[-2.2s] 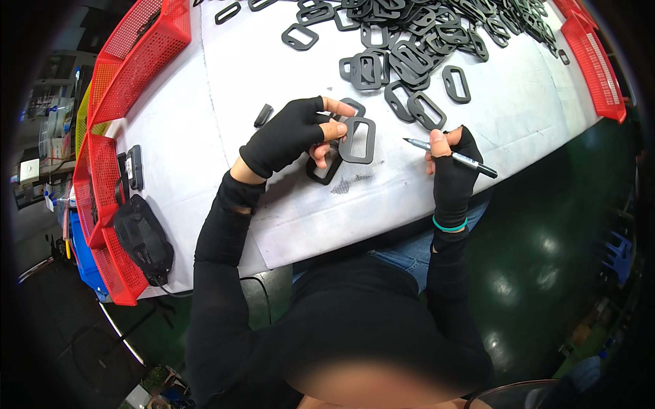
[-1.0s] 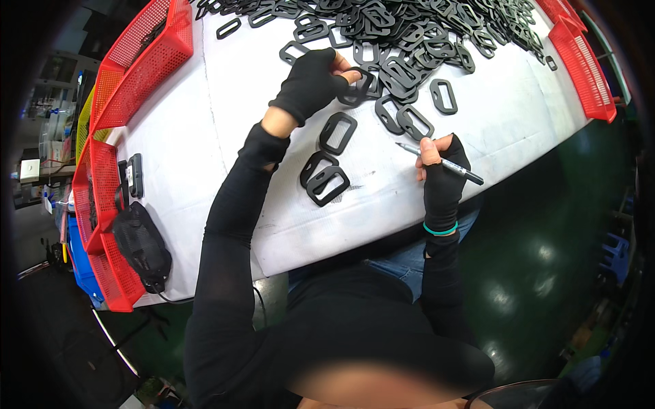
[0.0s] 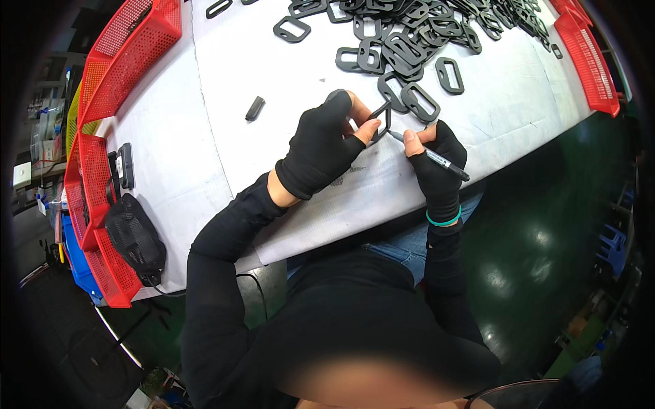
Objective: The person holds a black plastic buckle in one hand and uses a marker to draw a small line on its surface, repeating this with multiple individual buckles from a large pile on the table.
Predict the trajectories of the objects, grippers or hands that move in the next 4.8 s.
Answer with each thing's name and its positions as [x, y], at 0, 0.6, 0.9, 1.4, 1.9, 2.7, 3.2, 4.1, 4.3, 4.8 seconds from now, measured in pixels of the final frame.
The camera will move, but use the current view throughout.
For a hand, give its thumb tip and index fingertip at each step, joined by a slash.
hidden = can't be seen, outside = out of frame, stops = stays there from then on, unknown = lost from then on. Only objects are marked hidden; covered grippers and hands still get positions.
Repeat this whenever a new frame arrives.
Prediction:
marker pen: [429, 155] [433, 168] [431, 169] [436, 163] [445, 159] [424, 158] [424, 162] [421, 158] [421, 159] [424, 166]
black plastic buckle: [379, 123] [389, 141] [392, 143] [386, 131] [367, 132] [377, 121] [378, 128] [370, 120] [371, 120] [385, 133]
left hand: [377, 126]/[364, 119] [378, 159]/[376, 149] [378, 164]/[380, 152] [381, 150]/[372, 140] [361, 124]/[368, 111] [372, 131]/[364, 125] [367, 141]/[361, 136] [362, 127]/[353, 128] [363, 128]/[354, 128] [371, 148]/[370, 139]
right hand: [406, 133]/[415, 141] [406, 141]/[415, 150] [404, 143]/[414, 150] [414, 140]/[422, 148] [427, 134]/[434, 144] [403, 142]/[409, 145] [402, 144]/[411, 150] [400, 141]/[406, 143] [399, 140]/[406, 143] [401, 146]/[412, 151]

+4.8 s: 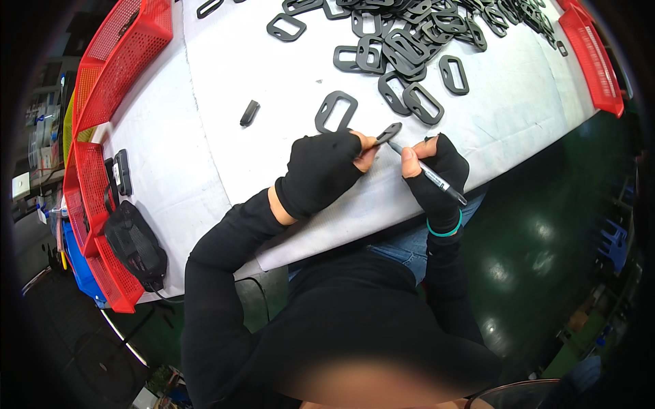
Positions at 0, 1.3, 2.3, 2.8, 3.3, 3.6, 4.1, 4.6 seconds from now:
marker pen: [427, 172] [444, 167] [445, 157] [426, 129] [425, 145] [435, 150] [457, 172] [412, 174]
black plastic buckle: [386, 135] [330, 132] [314, 122] hidden hidden hidden hidden hidden
black plastic buckle: [369, 54] [369, 54] [369, 53] [397, 84] [394, 109] [405, 114] [393, 135] [390, 134]
left hand: [371, 152]/[371, 143] [317, 113]/[313, 107] [373, 57]/[353, 40] [390, 83]/[393, 90] [342, 49]/[378, 97] [367, 66]/[381, 99] [356, 115]/[362, 108] [354, 132]/[377, 119]
right hand: [403, 151]/[414, 156] [425, 144]/[431, 151] [430, 135]/[431, 139] [407, 101]/[398, 106] [409, 115]/[389, 128] [417, 119]/[403, 138] [427, 149]/[439, 158] [410, 168]/[407, 165]

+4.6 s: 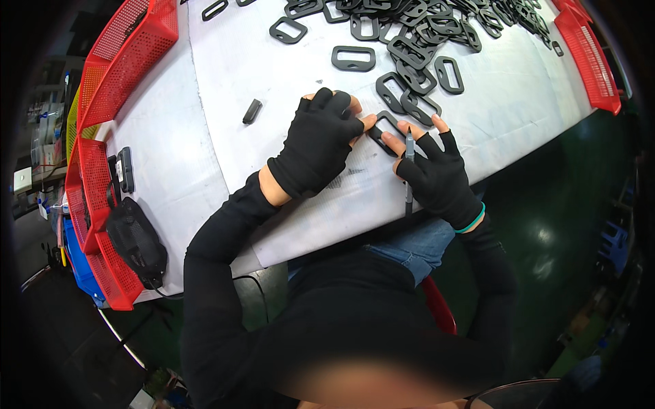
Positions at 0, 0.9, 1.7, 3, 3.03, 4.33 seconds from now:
marker pen: [409, 171] [405, 174] [426, 168] [431, 166] [432, 166] [443, 168]
left hand: [353, 131]/[375, 118] [353, 137]/[373, 118] [383, 142]/[371, 114] [378, 137]/[372, 128] stops
right hand: [407, 165]/[405, 162] [406, 164]/[391, 155] [410, 157]/[413, 132] [413, 146]/[417, 151] [414, 146]/[418, 151] [427, 145]/[430, 153]

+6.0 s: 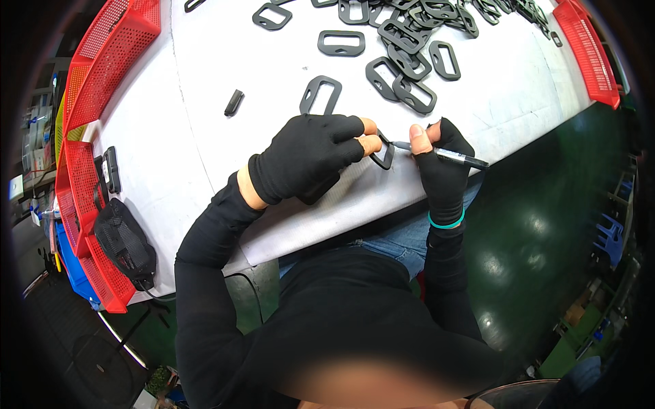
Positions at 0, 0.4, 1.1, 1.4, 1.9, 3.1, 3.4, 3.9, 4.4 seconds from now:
marker pen: [440, 154] [443, 153] [454, 154] [464, 155] [461, 155] [432, 153] [452, 173] [446, 133] [443, 133]
black plastic buckle: [380, 149] [379, 148] [387, 156] [374, 121] [383, 126] [386, 112] [396, 128] [391, 139] [391, 140]
left hand: [348, 157]/[374, 146] [347, 156]/[374, 146] [361, 157]/[382, 147] [365, 136]/[349, 123] [381, 141]/[387, 112] [379, 127]/[370, 122] [373, 144]/[381, 134] [357, 144]/[380, 131] [356, 145]/[377, 132]
right hand: [411, 128]/[420, 146] [417, 126]/[423, 145] [441, 124]/[443, 142] [458, 125]/[453, 140] [456, 126]/[452, 141] [410, 128]/[417, 139] [436, 142]/[441, 158] [419, 106]/[426, 126] [413, 108]/[421, 126]

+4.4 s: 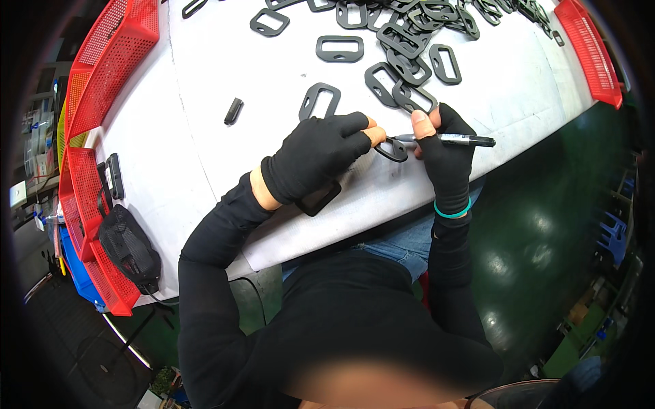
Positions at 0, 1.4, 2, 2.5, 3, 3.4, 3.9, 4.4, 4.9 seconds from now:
marker pen: [442, 139] [441, 164] [433, 168] [435, 174] [436, 180] [437, 174] [441, 170] [440, 169] [434, 167]
black plastic buckle: [389, 148] hidden hidden hidden [334, 152] stops
black plastic buckle: [340, 48] [385, 127] [384, 130] [393, 139] [394, 148] [391, 141] [370, 125] [377, 129] [385, 115]
left hand: [356, 152]/[376, 139] [378, 134]/[366, 132] [380, 138]/[369, 134] [378, 155]/[374, 146] [371, 167]/[378, 154] [375, 159]/[374, 148] [359, 128]/[337, 128] [363, 123]/[377, 106] [367, 117]/[367, 110]
right hand: [412, 114]/[421, 132] [421, 141]/[427, 146] [410, 143]/[417, 154] [412, 147]/[419, 158] [406, 151]/[414, 159] [414, 147]/[421, 157] [421, 144]/[426, 155] [420, 142]/[424, 151] [413, 147]/[423, 147]

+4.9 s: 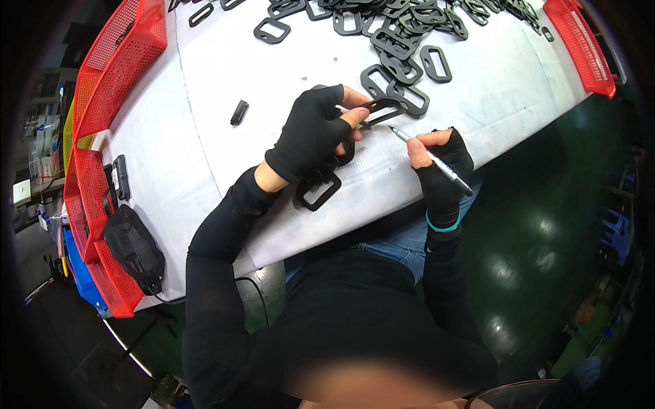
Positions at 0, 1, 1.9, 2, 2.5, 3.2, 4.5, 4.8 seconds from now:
black plastic buckle: [382, 111] [334, 89] [308, 94] [304, 95] [289, 99] stops
black plastic buckle: [378, 84] [378, 84] [373, 85] [369, 87] [370, 123] [370, 124] [377, 147] [377, 147]
left hand: [365, 114]/[366, 109] [310, 101]/[311, 93] [366, 73]/[350, 71] [363, 80]/[350, 80] [370, 119]/[361, 108] [372, 122]/[364, 112] [354, 156]/[374, 145] unknown
right hand: [410, 142]/[419, 142] [424, 141]/[427, 147] [419, 134]/[419, 140] [419, 132]/[420, 138] [405, 136]/[414, 145] [404, 137]/[411, 144] [408, 127]/[417, 144] [408, 126]/[417, 143]

